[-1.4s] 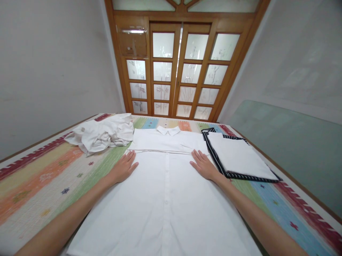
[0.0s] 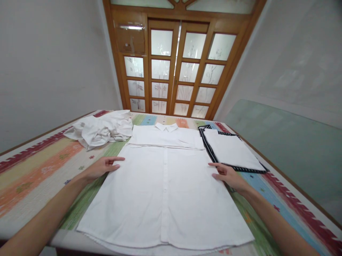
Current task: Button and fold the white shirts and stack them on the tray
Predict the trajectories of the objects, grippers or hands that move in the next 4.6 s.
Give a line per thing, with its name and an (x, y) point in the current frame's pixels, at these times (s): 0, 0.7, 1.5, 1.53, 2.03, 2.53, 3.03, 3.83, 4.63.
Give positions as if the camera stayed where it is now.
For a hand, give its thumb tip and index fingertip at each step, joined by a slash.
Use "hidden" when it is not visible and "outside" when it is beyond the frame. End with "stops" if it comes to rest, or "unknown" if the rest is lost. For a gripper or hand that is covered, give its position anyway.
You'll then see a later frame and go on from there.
white collared button-up shirt: (165, 178) (166, 176) (166, 177) (166, 176) (165, 176) (165, 177) (166, 169) (166, 160) (166, 155)
left hand: (123, 166)/(125, 160) (119, 161)/(115, 164) (122, 159)/(118, 162) (122, 158)/(118, 161) (121, 161)/(114, 161) (117, 170)/(119, 164) (118, 159)/(118, 158) (123, 158)/(120, 141) (126, 140)/(127, 133)
right hand: (211, 174)/(208, 165) (221, 166)/(219, 168) (214, 160)/(214, 164) (214, 160)/(213, 164) (211, 166)/(212, 164) (215, 180)/(212, 171) (216, 164)/(213, 164) (215, 164)/(209, 157) (208, 140)/(207, 140)

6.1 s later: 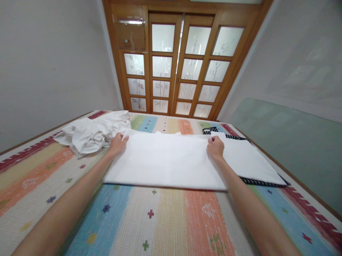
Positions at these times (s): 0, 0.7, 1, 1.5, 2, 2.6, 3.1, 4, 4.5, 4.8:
left hand: (127, 137)/(125, 138) (128, 141)/(125, 139) (127, 143)/(126, 144) (124, 153)/(116, 159) (117, 172)/(106, 178) (111, 173)/(105, 180) (164, 177)/(165, 165) (159, 150)/(158, 145) (142, 145)/(139, 141) (142, 145)/(139, 141)
right hand: (210, 139)/(209, 139) (206, 144)/(206, 141) (208, 144)/(209, 139) (210, 154)/(216, 146) (223, 179)/(225, 170) (226, 187)/(226, 182) (170, 181)/(165, 169) (177, 153)/(177, 146) (190, 149)/(196, 144) (191, 148)/(198, 144)

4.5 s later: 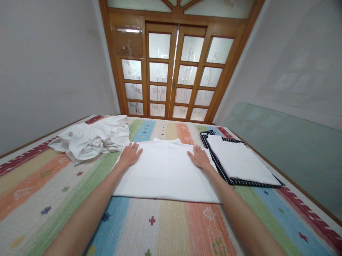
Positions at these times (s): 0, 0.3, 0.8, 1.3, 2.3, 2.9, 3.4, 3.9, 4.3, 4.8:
white collared button-up shirt: (164, 170) (164, 170) (164, 170) (163, 171) (169, 175) (169, 182) (167, 184) (167, 186) (170, 188) (171, 185)
left hand: (141, 150)/(138, 146) (141, 150)/(138, 145) (142, 150)/(138, 146) (166, 165)/(164, 157) (162, 171)/(169, 165) (156, 160)/(158, 153) (139, 155)/(135, 148) (146, 166)/(144, 155) (145, 159)/(142, 154) (140, 147)/(134, 150)
right hand: (189, 152)/(194, 147) (190, 152)/(197, 147) (190, 151)/(199, 147) (169, 145)/(169, 140) (176, 150)/(184, 143) (191, 163)/(196, 161) (189, 166)/(187, 154) (189, 164)/(187, 154) (196, 158)/(194, 151) (205, 149)/(207, 147)

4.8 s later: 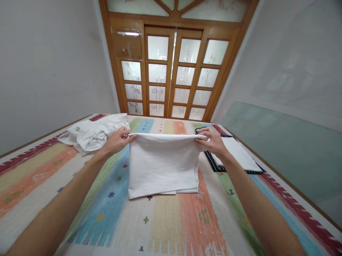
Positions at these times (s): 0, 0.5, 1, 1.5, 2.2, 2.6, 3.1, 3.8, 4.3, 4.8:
white collared button-up shirt: (164, 164) (166, 162) (162, 171) (164, 170) (164, 170) (164, 171) (164, 171) (168, 179) (172, 179) (172, 182)
left hand: (139, 136)/(134, 140) (143, 129)/(141, 136) (145, 149)/(144, 144) (150, 181)/(154, 165) (151, 158)/(151, 151) (155, 146)/(154, 144) (155, 146)/(152, 148) (147, 183)/(132, 187) (154, 167)/(149, 166) (158, 166)/(155, 169)
right hand: (194, 139)/(196, 138) (191, 134)/(195, 135) (180, 152)/(179, 146) (183, 161)/(188, 152) (195, 178)/(197, 174) (201, 159)/(200, 153) (198, 159)/(198, 155) (195, 162)/(198, 164) (192, 168)/(199, 160) (190, 172)/(193, 173)

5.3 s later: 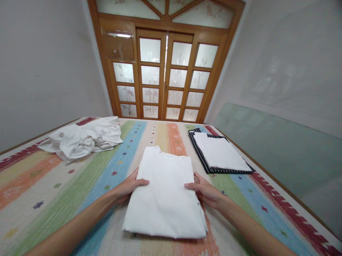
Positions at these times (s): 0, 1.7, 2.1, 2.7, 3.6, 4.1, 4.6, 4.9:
white collared button-up shirt: (166, 192) (228, 141) (221, 147) (218, 150) stops
crumpled white shirt: (88, 138) (88, 138) (88, 138) (88, 138) (90, 138) (91, 139) (125, 157) (140, 164)
left hand: (151, 183)/(149, 170) (209, 145)/(206, 137) unknown
right hand: (186, 185)/(184, 174) (235, 145)/(236, 141) (231, 150)/(232, 147) (219, 150)/(221, 146) (174, 159)/(170, 154) (157, 167)/(154, 161) (166, 152)/(162, 154) (164, 153)/(166, 149)

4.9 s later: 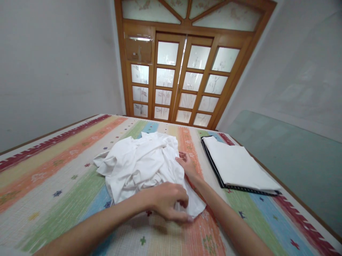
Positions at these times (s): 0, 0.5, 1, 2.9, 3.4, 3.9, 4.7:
crumpled white shirt: (150, 166) (155, 170) (157, 167) (190, 164) (192, 163) (187, 166) hidden
crumpled white shirt: hidden hidden hidden (121, 151) (107, 147) (94, 143) (91, 142)
left hand: (187, 215)/(182, 208) (139, 144)/(138, 145) (183, 174)/(183, 174) (128, 145)/(128, 145) unknown
right hand: (176, 158)/(178, 154) (174, 161)/(174, 157) (173, 155)/(174, 147) (226, 144)/(232, 143) (231, 145)/(237, 146) (202, 156)/(203, 154) unknown

